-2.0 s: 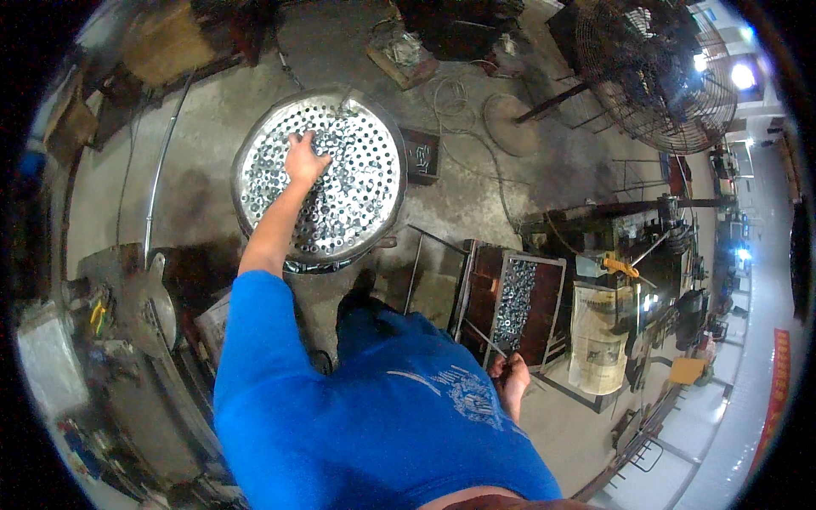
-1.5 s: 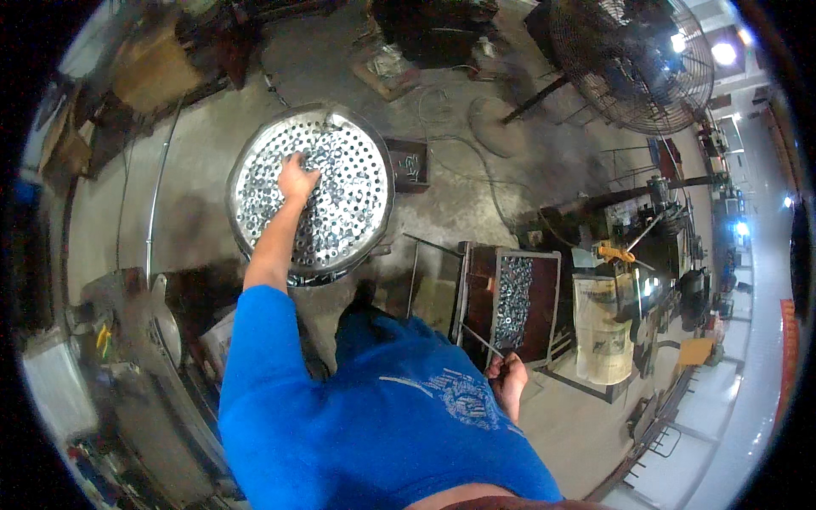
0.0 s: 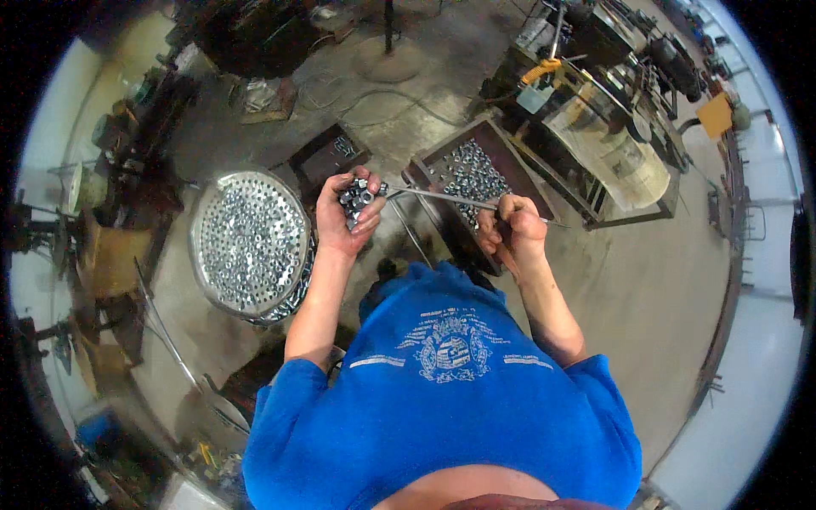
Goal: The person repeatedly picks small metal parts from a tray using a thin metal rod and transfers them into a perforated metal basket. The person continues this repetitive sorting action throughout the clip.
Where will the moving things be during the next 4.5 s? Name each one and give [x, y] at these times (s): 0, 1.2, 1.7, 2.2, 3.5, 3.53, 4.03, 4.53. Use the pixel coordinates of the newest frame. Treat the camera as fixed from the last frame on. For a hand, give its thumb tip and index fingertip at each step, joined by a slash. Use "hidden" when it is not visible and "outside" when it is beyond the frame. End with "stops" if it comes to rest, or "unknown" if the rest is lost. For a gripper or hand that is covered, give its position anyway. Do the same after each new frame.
thin metal rod: [478, 204] [535, 227] [541, 221] [546, 224] [556, 250] [555, 251] [554, 253] [537, 226]
handful of shiny metal nuts: [358, 199] [477, 199] [487, 210] [510, 220] [494, 214] [494, 213] [498, 218] [514, 235]
left hand: [344, 175]/[361, 175] [473, 171]/[490, 178] [496, 193]/[504, 192] [530, 202]/[531, 203] [501, 185]/[515, 198] [502, 186]/[515, 199] [511, 194]/[516, 200] [531, 211]/[529, 214]
right hand: [515, 219]/[513, 227] [558, 241]/[558, 249] [566, 238]/[565, 248] [570, 239]/[568, 249] [555, 262]/[561, 272] [554, 262]/[560, 272] [550, 270]/[552, 274] [554, 242]/[551, 248]

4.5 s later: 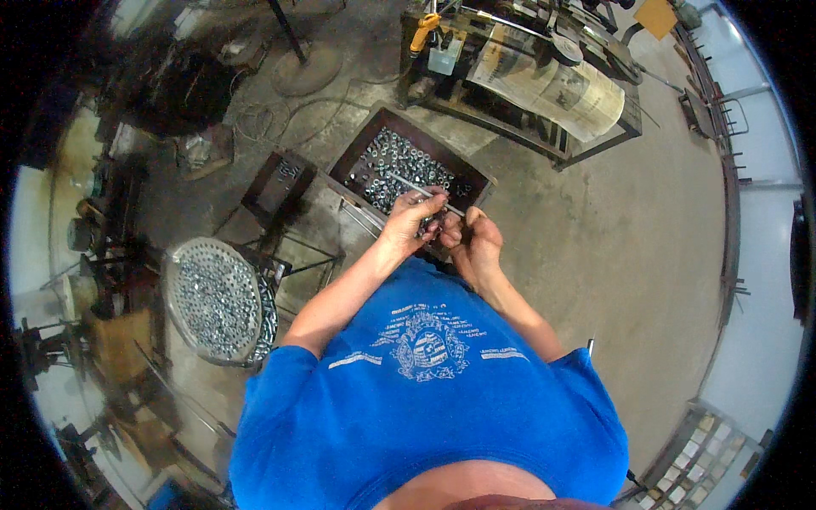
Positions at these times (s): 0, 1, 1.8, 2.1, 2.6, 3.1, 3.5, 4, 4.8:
thin metal rod: [449, 208] [472, 225] [475, 216] [478, 212] [476, 225] [470, 219] [478, 210] [485, 214] [472, 209]
handful of shiny metal nuts: [427, 224] [404, 191] [420, 209] [418, 204] [400, 188] [402, 192] [408, 195] [401, 183] [409, 189]
left hand: [437, 194]/[440, 195] [408, 166]/[423, 167] [436, 188]/[442, 183] [430, 180]/[435, 179] [409, 170]/[414, 164] [412, 169]/[415, 159] [417, 164]/[425, 170] [409, 150]/[413, 161] [412, 153]/[432, 164]
right hand: [474, 219]/[472, 227] [470, 232]/[473, 245] [483, 225]/[482, 234] [489, 214]/[485, 222] [479, 234]/[483, 247] [472, 227]/[475, 236] [492, 217]/[489, 223] [499, 222]/[498, 231] [479, 219]/[477, 226]

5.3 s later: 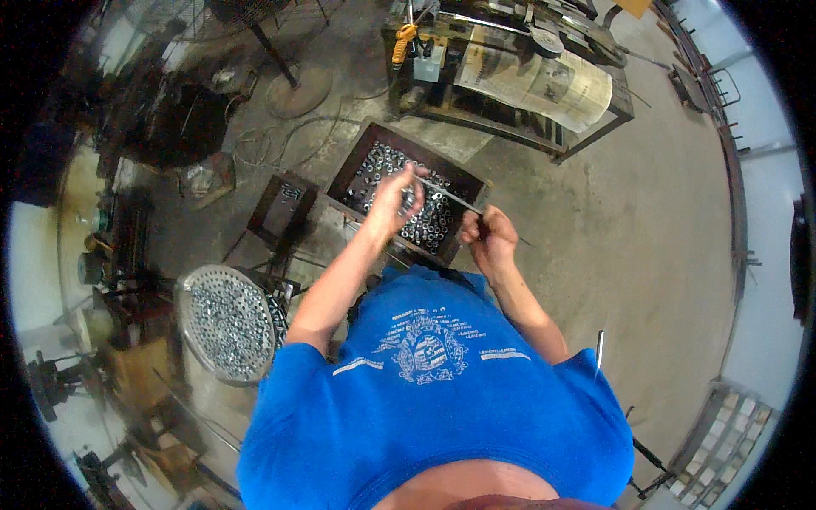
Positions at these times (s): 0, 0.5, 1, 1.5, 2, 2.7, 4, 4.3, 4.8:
thin metal rod: [474, 209] [467, 220] [460, 217] [453, 210] [479, 213] [459, 233] [478, 224] [464, 228] [467, 227]
handful of shiny metal nuts: [408, 199] [397, 195] [398, 205] [416, 219] [401, 198] [394, 195] [385, 190] [400, 192] [404, 200]
left hand: [406, 162]/[427, 173] [396, 155]/[416, 170] [399, 162]/[425, 187] [427, 189]/[438, 196] [402, 165]/[418, 174] [396, 162]/[409, 167] [387, 155]/[399, 164] [404, 168]/[416, 165] [412, 170]/[418, 163]
right hand: [489, 217]/[487, 225] [472, 231]/[477, 240] [476, 220]/[477, 226] [468, 214]/[469, 222] [494, 219]/[494, 228] [455, 245]/[459, 253] [488, 231]/[489, 240] [464, 235]/[465, 248] [464, 238]/[462, 249]

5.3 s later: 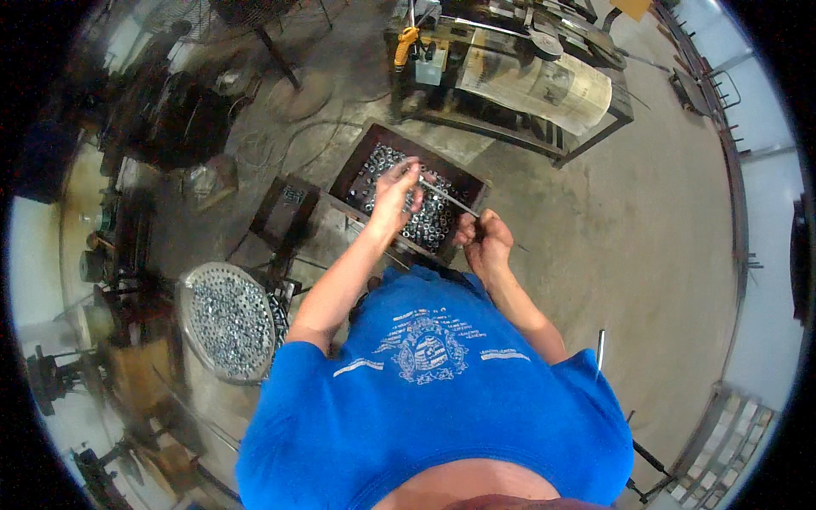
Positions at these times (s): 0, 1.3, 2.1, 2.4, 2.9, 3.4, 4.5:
thin metal rod: [472, 212] [466, 228] [450, 213] [480, 217] [463, 233] [466, 226] [462, 233]
handful of shiny metal nuts: [409, 198] [402, 205] [426, 227] [399, 191] [397, 207] stops
left hand: [415, 166]/[421, 162] [412, 171]/[424, 175] [446, 199]/[452, 184] [406, 155]/[408, 157] [405, 164]/[421, 176] [414, 175]/[432, 191] [403, 164]/[417, 175]
right hand: [486, 219]/[484, 227] [465, 240]/[470, 249] [472, 214]/[471, 226] [495, 222]/[493, 230] [463, 243]/[469, 254] [481, 228]/[482, 234] [461, 241]/[468, 253]

